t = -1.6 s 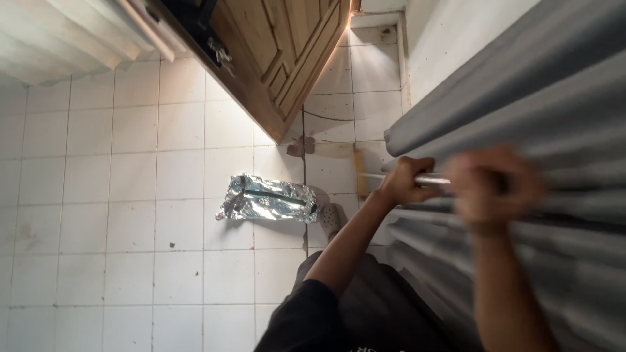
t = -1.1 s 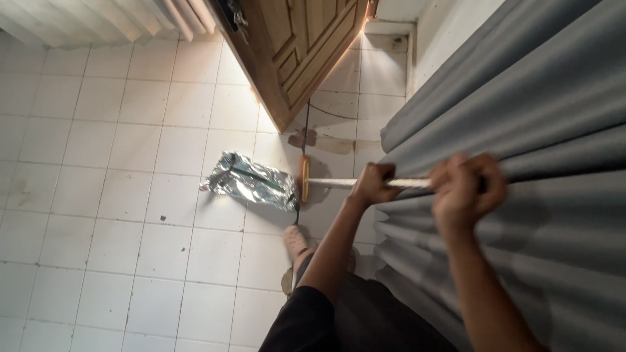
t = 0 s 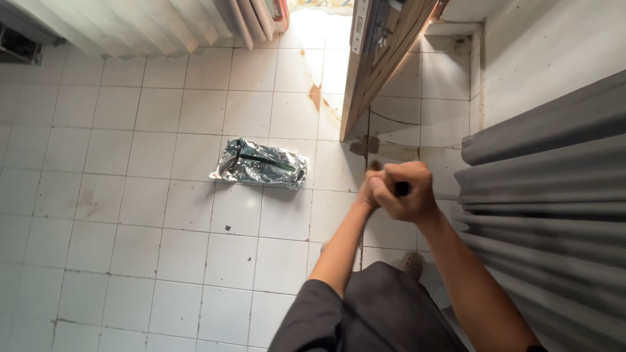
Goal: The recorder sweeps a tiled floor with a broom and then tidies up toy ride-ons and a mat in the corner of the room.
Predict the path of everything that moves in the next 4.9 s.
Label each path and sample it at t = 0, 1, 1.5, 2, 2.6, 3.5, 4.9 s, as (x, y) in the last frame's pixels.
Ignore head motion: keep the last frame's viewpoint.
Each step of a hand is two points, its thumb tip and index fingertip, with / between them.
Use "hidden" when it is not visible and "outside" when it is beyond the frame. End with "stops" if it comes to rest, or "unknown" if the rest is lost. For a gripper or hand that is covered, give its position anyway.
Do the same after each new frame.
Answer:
broom with metal handle and orange head: (379, 178) (372, 93) outside outside outside outside outside
wooden panelled door: (381, 54) (381, 54) outside outside outside outside outside
left hand: (399, 180)/(394, 177) (391, 116)/(383, 115) (332, 5)/(328, 11) outside outside outside outside
right hand: (379, 179)/(397, 192) (369, 31)/(383, 47) outside outside outside outside outside

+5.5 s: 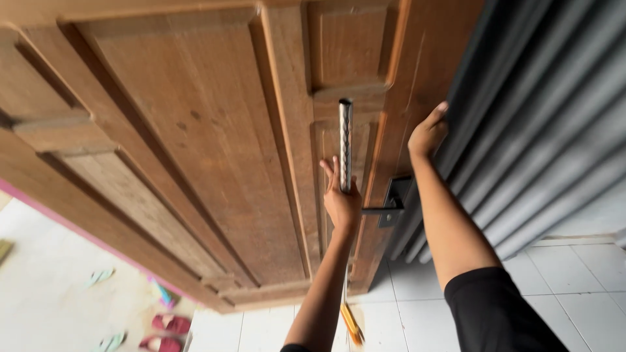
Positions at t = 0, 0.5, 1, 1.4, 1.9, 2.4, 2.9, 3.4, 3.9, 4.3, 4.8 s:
broom with metal handle and orange head: (345, 186) (340, 231) (350, 311) outside (251, 329) (173, 329) outside outside outside outside outside
wooden panelled door: (235, 152) (244, 235) stops
left hand: (351, 179)/(333, 157) (348, 233)/(345, 226) (388, 345)/(378, 343) outside (297, 339)/(287, 342) (203, 312)/(197, 332) outside outside outside outside outside
right hand: (442, 105)/(423, 126) (370, 173)/(371, 155) (319, 328)/(327, 333) (257, 341)/outside (203, 314)/(213, 322) (180, 290)/(188, 304) outside outside outside outside outside

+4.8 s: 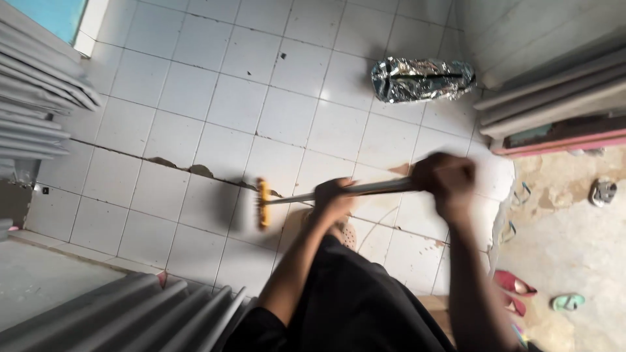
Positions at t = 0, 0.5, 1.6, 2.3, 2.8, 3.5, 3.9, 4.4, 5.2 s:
broom with metal handle and orange head: (344, 191) (410, 187) (253, 79) outside outside outside outside outside outside
left hand: (359, 185)/(352, 189) (421, 188)/(415, 187) (274, 90)/(281, 86) (267, 29)/(269, 25) (166, 11)/(171, 10) outside outside outside outside
right hand: (437, 168)/(431, 185) (436, 181)/(430, 181) (259, 55)/(266, 70) outside outside outside outside outside outside

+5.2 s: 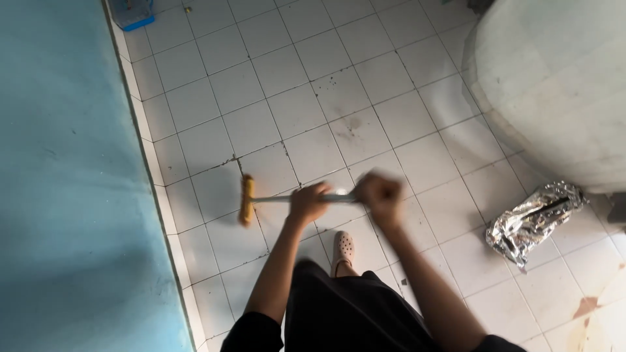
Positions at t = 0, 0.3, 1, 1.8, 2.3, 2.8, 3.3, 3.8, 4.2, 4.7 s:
broom with metal handle and orange head: (308, 198) (343, 199) (183, 134) (188, 37) outside outside outside outside outside outside
left hand: (326, 197)/(332, 188) (369, 199)/(373, 185) (211, 134)/(217, 128) (220, 45)/(221, 44) outside outside outside outside outside outside
right hand: (367, 182)/(370, 196) (356, 180)/(366, 194) (172, 128)/(183, 134) outside/(186, 6) outside outside outside outside outside outside

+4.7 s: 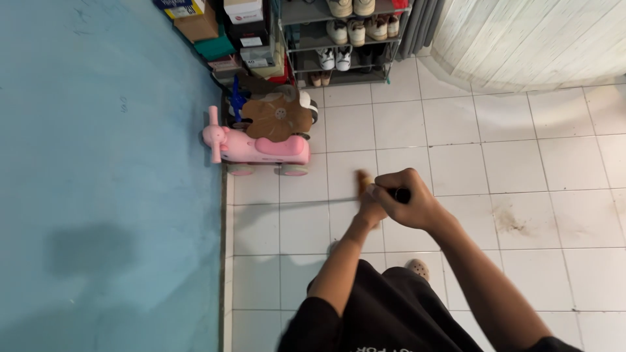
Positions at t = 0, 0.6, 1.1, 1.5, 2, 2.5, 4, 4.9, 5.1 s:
broom with metal handle and orange head: (372, 192) (322, 204) (374, 169) (383, 148) (410, 100) (403, 44) (342, 54) stops
brown and grey flower-shaped mat: (276, 112) (276, 112) (276, 112) (276, 112) (276, 112) (276, 112) (276, 112) (284, 126) (278, 120)
left hand: (400, 196)/(394, 195) (339, 198)/(341, 195) (381, 164)/(382, 164) (404, 138)/(405, 137) (427, 89)/(430, 87) (432, 20)/(430, 21) (307, 75)/(295, 81) (276, 152)/(269, 156) (275, 142)/(268, 147)
right hand: (378, 185)/(385, 188) (338, 193)/(354, 209) (403, 140)/(402, 155) (421, 104)/(420, 109) (486, 23)/(494, 38) outside (322, 42)/(312, 33) (276, 109)/(269, 99) (267, 105)/(258, 100)

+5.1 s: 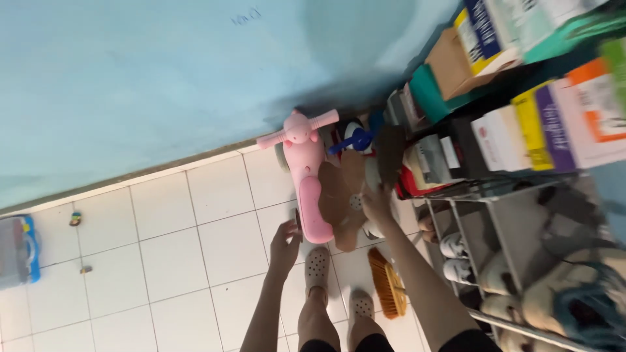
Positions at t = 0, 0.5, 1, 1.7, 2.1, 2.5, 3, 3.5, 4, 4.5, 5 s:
brown and grey flower-shaped mat: (357, 194) (289, 190) outside (68, 267) (93, 242) (80, 247) stops
left hand: (299, 232)/(293, 220) (252, 255)/(231, 235) outside outside outside outside outside outside outside outside outside
right hand: (362, 194)/(368, 177) (244, 312)/(227, 289) outside outside outside outside outside outside outside outside outside

